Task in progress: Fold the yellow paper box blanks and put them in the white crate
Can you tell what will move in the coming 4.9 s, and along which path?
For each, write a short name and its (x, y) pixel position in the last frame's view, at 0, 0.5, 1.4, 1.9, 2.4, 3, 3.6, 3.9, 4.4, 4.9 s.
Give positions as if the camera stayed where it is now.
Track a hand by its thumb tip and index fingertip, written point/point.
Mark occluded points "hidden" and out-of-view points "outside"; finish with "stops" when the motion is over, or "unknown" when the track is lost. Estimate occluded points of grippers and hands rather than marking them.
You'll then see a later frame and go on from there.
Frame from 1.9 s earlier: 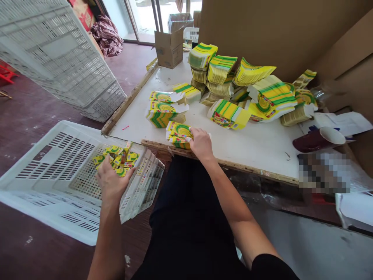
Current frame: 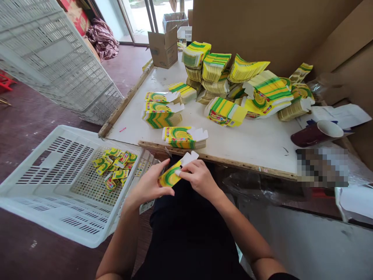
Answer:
yellow and green paper box blank: (173, 173) (182, 177) (175, 170) (176, 174) (108, 161) hidden hidden hidden hidden hidden
yellow and green paper box blank: (181, 134) (181, 134) (181, 134) (181, 134) (181, 134) (180, 134) (173, 143) (162, 186) (166, 195) (162, 201)
left hand: (176, 193)/(171, 162) (183, 185)/(182, 163) (176, 178)/(173, 166) (178, 182)/(177, 168) (123, 163)/(99, 158) (160, 168)/(159, 165) (167, 182)/(163, 167) (146, 195)/(163, 171) (155, 197)/(167, 184) (146, 202)/(160, 192)
right hand: (181, 173)/(173, 176) (180, 169)/(171, 161) (182, 175)/(174, 162) (182, 178)/(178, 177) (183, 145)/(179, 133) (190, 137)/(183, 129) (183, 152)/(185, 137) (171, 188)/(173, 170) (173, 200)/(174, 183) (162, 217)/(161, 197)

